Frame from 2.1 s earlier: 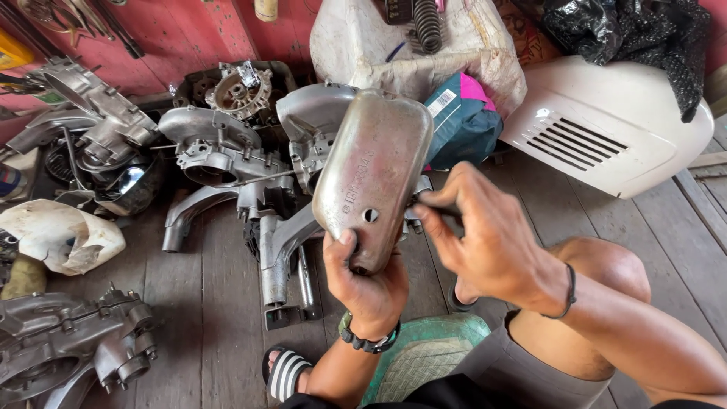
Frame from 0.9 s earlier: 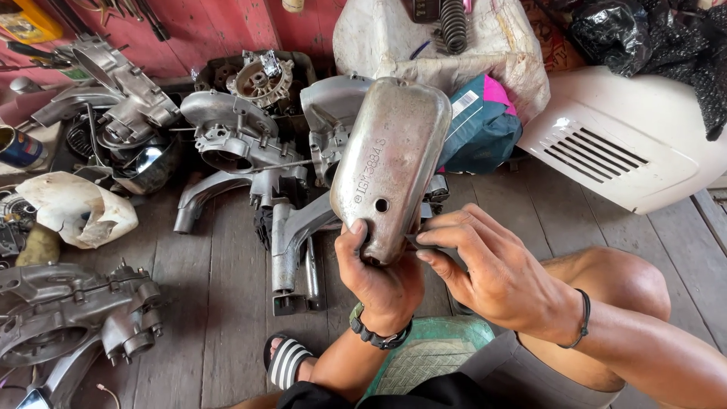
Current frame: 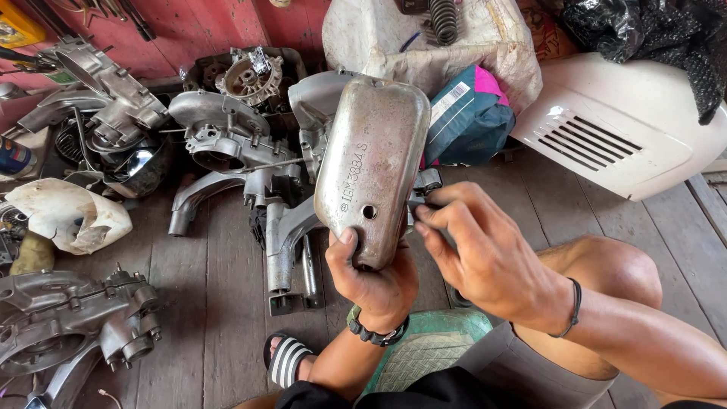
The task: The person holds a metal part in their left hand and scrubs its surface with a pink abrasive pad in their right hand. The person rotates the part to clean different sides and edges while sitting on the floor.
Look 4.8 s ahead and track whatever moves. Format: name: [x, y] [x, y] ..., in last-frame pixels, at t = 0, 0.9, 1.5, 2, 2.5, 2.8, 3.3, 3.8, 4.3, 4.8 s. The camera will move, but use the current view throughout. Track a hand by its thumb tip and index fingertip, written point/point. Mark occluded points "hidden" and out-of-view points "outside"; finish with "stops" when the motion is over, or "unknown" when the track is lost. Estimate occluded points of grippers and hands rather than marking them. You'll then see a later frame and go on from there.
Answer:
small dark abrasive pad: [427, 211] [418, 227] [423, 208] [404, 235] [413, 231] [414, 231] [425, 215] [419, 224] [405, 248] [412, 243]
right hand: [424, 233]/[435, 225] [416, 248]/[429, 239] [417, 233]/[432, 226] [408, 260]/[416, 250] [409, 253]/[427, 249] [411, 254]/[427, 250] [422, 238]/[435, 236] [417, 242]/[433, 242] [409, 276]/[415, 262] [410, 266]/[426, 265]

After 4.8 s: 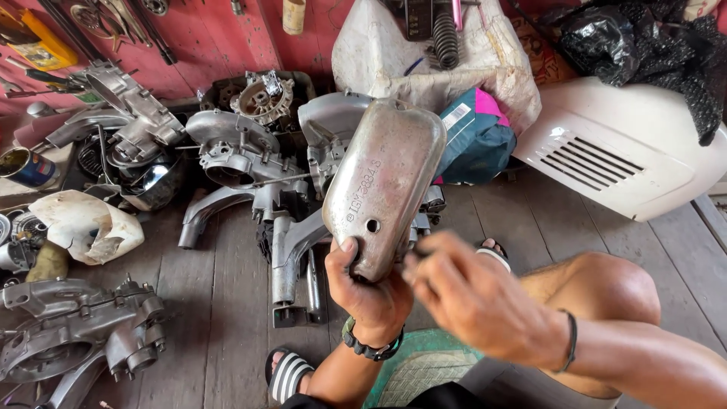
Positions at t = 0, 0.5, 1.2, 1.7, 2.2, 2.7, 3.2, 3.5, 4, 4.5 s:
small dark abrasive pad: [415, 254] [420, 237] [407, 266] [426, 230] [426, 237] [417, 250] [405, 259] [408, 258] [414, 254] [426, 232]
right hand: [413, 277]/[428, 275] [422, 261]/[434, 255] [407, 289]/[423, 285] [419, 260]/[439, 260] [423, 258]/[440, 255] [414, 270]/[436, 271] [410, 279]/[417, 269] [408, 279]/[420, 275] [412, 275]/[432, 274] [425, 252]/[433, 242]

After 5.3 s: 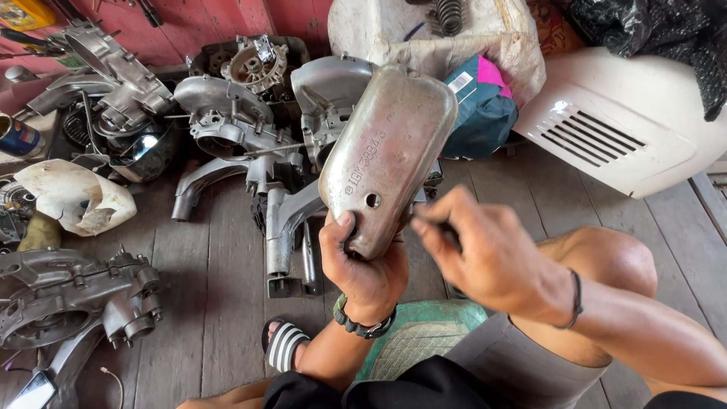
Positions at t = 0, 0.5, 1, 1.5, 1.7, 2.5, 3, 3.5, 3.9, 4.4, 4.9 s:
small dark abrasive pad: [423, 215] [432, 202] [436, 197] [413, 231] [431, 202] [439, 192] [432, 205] [424, 216] [440, 191] [437, 202] [435, 205]
left hand: [342, 220]/[353, 188] [345, 219]/[354, 189] [346, 217]/[353, 188] [348, 216]/[364, 186] [350, 215]/[361, 185] [348, 212]/[364, 181] [350, 211]/[369, 185] [347, 214]/[367, 188] [345, 214]/[363, 186] [347, 216]/[362, 190] [347, 217]/[360, 190]
right hand: [418, 231]/[435, 218] [429, 217]/[446, 204] [436, 208]/[452, 195] [415, 237]/[435, 232] [432, 214]/[447, 204] [441, 200]/[453, 192] [432, 213]/[449, 204] [427, 224]/[441, 216] [441, 198]/[453, 192] [438, 209]/[455, 199] [434, 214]/[453, 204]

